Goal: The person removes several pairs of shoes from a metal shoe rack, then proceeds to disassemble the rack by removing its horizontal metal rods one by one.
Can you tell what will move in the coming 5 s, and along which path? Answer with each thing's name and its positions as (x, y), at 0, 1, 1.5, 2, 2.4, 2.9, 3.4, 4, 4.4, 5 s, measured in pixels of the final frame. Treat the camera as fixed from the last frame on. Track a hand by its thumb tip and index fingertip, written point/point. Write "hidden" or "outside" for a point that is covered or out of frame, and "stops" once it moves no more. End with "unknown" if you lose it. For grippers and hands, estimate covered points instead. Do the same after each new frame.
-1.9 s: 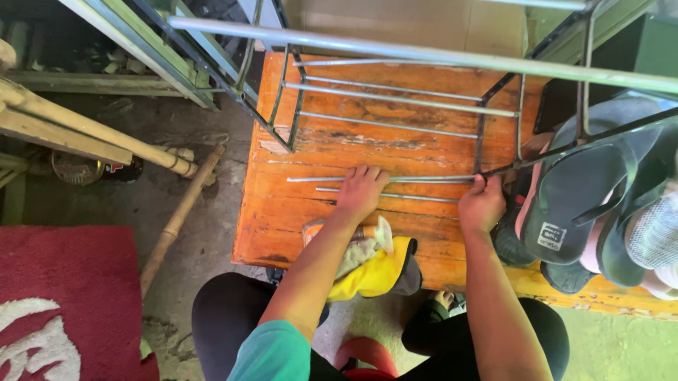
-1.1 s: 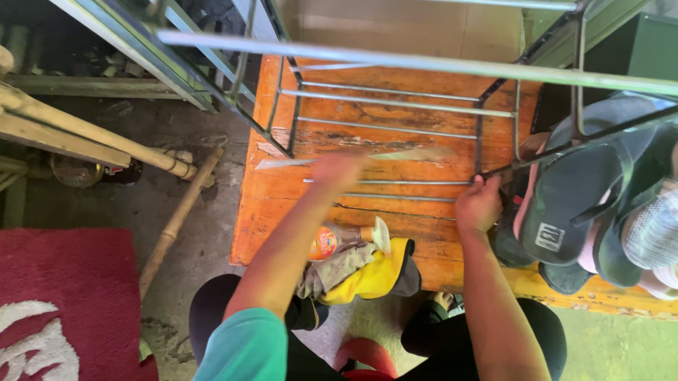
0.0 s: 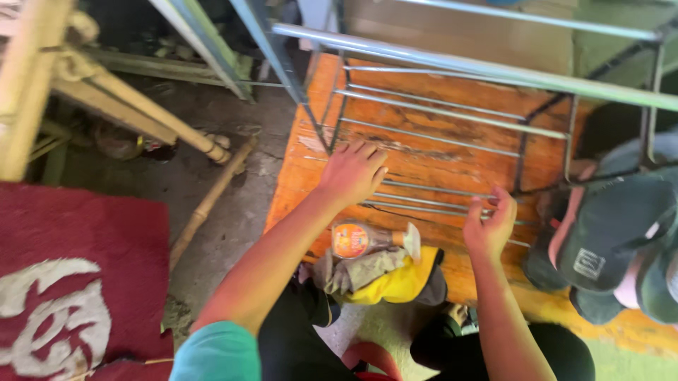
black-framed metal shoe rack: (450, 90) (435, 36) (463, 26) (525, 27) (504, 33) (505, 35) (489, 39) (478, 45) (482, 49) (450, 79)
silver metal rod: (403, 182) (417, 185) (417, 185) (417, 185) (417, 185) (417, 185) (417, 185) (417, 185) (417, 185) hidden
silver metal rod: (482, 66) (488, 55) (504, 65) (482, 82) (466, 81) (465, 97) (460, 94) (463, 95) (349, 100) (412, 185)
left hand: (385, 173)/(383, 160) (244, 6)/(273, 8) (260, 16)/(287, 24) (470, 121)/(478, 84) (510, 103)/(537, 76) (532, 119)/(527, 102) (565, 98)/(478, 127) (589, 112)/(542, 109) (494, 93)/(440, 124) (462, 202)/(462, 198)
right hand: (475, 199)/(494, 188) (283, 39)/(308, 31) (293, 42)/(296, 22) outside outside outside outside outside outside (502, 221)/(515, 201)

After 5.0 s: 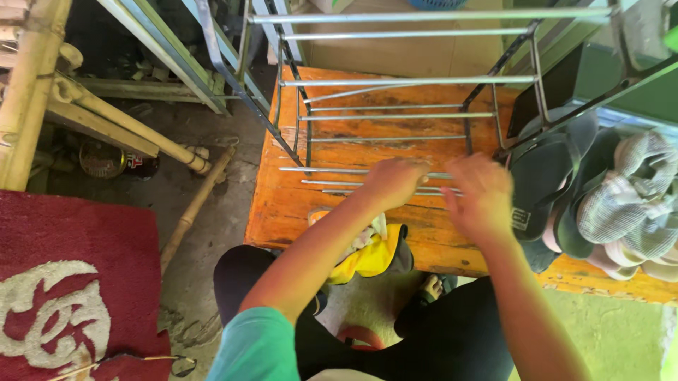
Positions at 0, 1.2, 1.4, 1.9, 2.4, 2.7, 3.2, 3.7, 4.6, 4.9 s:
black-framed metal shoe rack: (408, 74) (408, 74) (408, 74) (404, 89) (404, 94) (401, 93) (398, 91) (403, 90) (402, 86) (406, 84)
silver metal rod: (388, 139) (388, 139) (388, 139) (380, 126) (390, 125) (392, 124) (393, 127) (392, 126) (397, 132) (405, 132)
bunch of silver metal rods: (366, 188) (386, 182) (386, 179) (393, 173) stops
left hand: (419, 179)/(420, 176) (351, 184)/(353, 170) (347, 181)/(341, 172) (298, 152)/(298, 150) (315, 138)/(316, 131) (316, 137)/(316, 132) (314, 134)/(316, 129) (316, 138)/(317, 139) (321, 134)/(320, 134) (315, 135)/(318, 125)
right hand: (448, 188)/(454, 170) (430, 195)/(430, 178) (419, 184)/(420, 165) (341, 152)/(341, 137) (326, 140)/(326, 131) (330, 137)/(330, 135) (332, 137)/(329, 136) (332, 133)/(328, 134) (332, 133)/(327, 133) (336, 139)/(336, 137)

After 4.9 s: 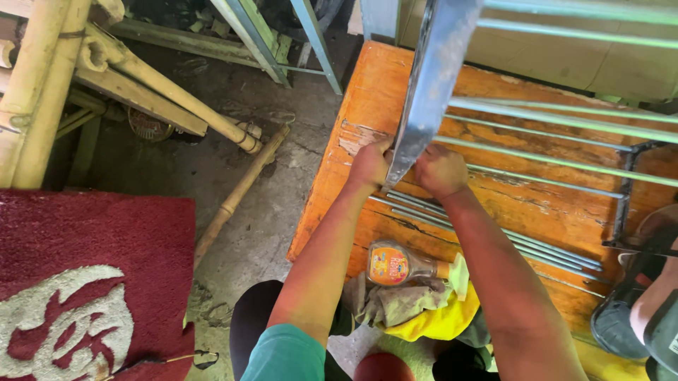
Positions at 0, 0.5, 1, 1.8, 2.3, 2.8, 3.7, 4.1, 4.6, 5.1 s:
black-framed metal shoe rack: (546, 116) (546, 115) (551, 117) (551, 117) (520, 128) (496, 138) (505, 124) (502, 125) (524, 122) (524, 122)
silver metal rod: (519, 177) (517, 174) (513, 178) (513, 178) (491, 172) (477, 180) (468, 169) (462, 168) (502, 189) (471, 226)
bunch of silver metal rods: (498, 235) (498, 235) (498, 235) (498, 235) (498, 235) (498, 235) (498, 235) (498, 235) (498, 235) (477, 243)
left hand: (393, 152)/(399, 139) (400, 154)/(396, 143) (327, 127)/(329, 139) (592, 243)/(583, 243) (567, 194)/(576, 176) (540, 190)/(562, 178) (529, 190)/(538, 185) (534, 185)/(534, 178) (484, 217)/(503, 200) (408, 244)/(414, 209)
right hand: (419, 161)/(419, 159) (414, 162)/(418, 146) (573, 198)/(599, 181) (610, 226)/(643, 212) (592, 209)/(630, 187) (584, 208)/(602, 191) (586, 200)/(587, 200) (576, 193)/(586, 186) (559, 229)/(557, 222) (529, 269)/(538, 245)

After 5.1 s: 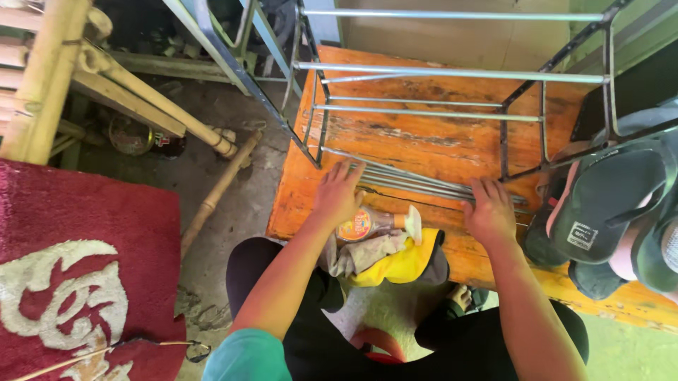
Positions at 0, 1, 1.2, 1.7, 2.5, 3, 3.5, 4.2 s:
black-framed metal shoe rack: (440, 79) (440, 79) (440, 79) (440, 68) (443, 70) (443, 71) (443, 71) (468, 65)
silver metal rod: (427, 112) (427, 112) (427, 112) (420, 110) (422, 114) (429, 111) (426, 117) (461, 114)
left hand: (363, 198)/(362, 165) (363, 180)/(368, 175) (374, 176)/(376, 164) (437, 121)/(445, 103) (435, 118)/(442, 113) (349, 193)/(348, 190) (314, 184)/(310, 183) (342, 95)/(348, 111)
right hand: (465, 205)/(468, 182) (483, 198)/(482, 191) (479, 193)/(483, 184) (525, 123)/(547, 94) (536, 126)/(540, 130) (384, 124)/(390, 95) (348, 130)/(349, 113) (349, 106)/(354, 107)

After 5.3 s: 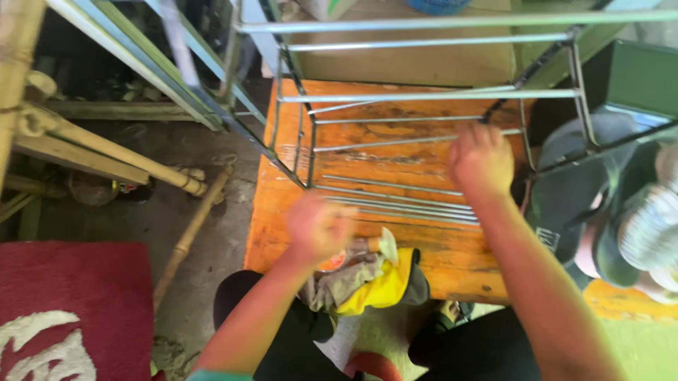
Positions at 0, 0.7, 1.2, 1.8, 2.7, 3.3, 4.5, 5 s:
black-framed metal shoe rack: (418, 90) (424, 95) (420, 84) (412, 96) (405, 99) stops
silver metal rod: (418, 141) (410, 159) (401, 167) (402, 160) (392, 189) (397, 218) hidden hidden
silver metal rod: (429, 96) (429, 96) (429, 96) (429, 96) (429, 96) (429, 96) (429, 96) (398, 127)
left hand: (340, 208)/(338, 212) (439, 158)/(443, 153) (434, 163)/(436, 160) (442, 158)/(440, 144) (422, 186)/(425, 182) (397, 211)/(399, 179) (364, 207)/(364, 187) (237, 161)/(249, 163)
right hand: (454, 142)/(458, 127) (516, 142)/(519, 141) (506, 145)/(507, 146) (508, 144)/(508, 147) (470, 170)/(483, 149) (434, 239)/(443, 204) (433, 211)/(432, 189) (301, 162)/(300, 141)

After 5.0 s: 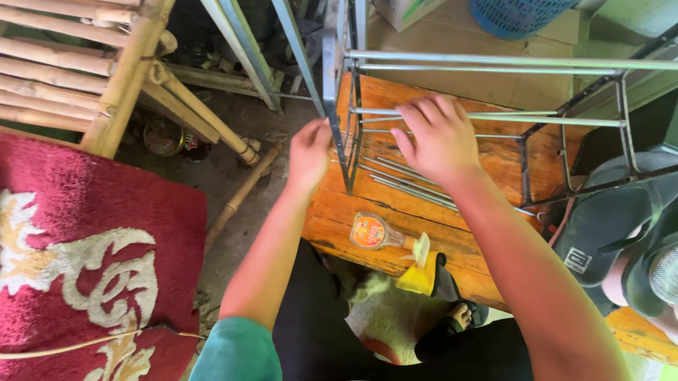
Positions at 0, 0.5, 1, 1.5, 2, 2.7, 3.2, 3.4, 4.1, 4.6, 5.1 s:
black-framed metal shoe rack: (477, 95) (491, 98) (506, 94) (516, 97) (509, 89) (515, 93) (541, 101) (515, 94) (501, 102) stops
silver metal rod: (487, 117) (500, 118) (510, 120) (526, 130) (512, 142) (495, 140) (434, 111) (469, 121) (474, 184) (458, 202) (455, 206)
left hand: (328, 124)/(335, 129) (365, 100)/(370, 112) (370, 101)/(374, 110) (375, 96)/(373, 108) (378, 169)/(377, 169) (543, 142)/(537, 139) (504, 118)/(508, 124) (526, 122)/(514, 126) (503, 192)/(503, 188) (444, 205)/(455, 194) (446, 208)/(455, 199)
right hand: (396, 130)/(402, 112) (375, 112)/(379, 114) (382, 112)/(384, 113) (391, 114)/(400, 114) (524, 145)/(537, 129) (634, 147)/(631, 149) (644, 149)/(645, 149) (644, 144)/(643, 146) (530, 196)/(529, 191) (504, 217)/(505, 208) (499, 220)/(500, 211)

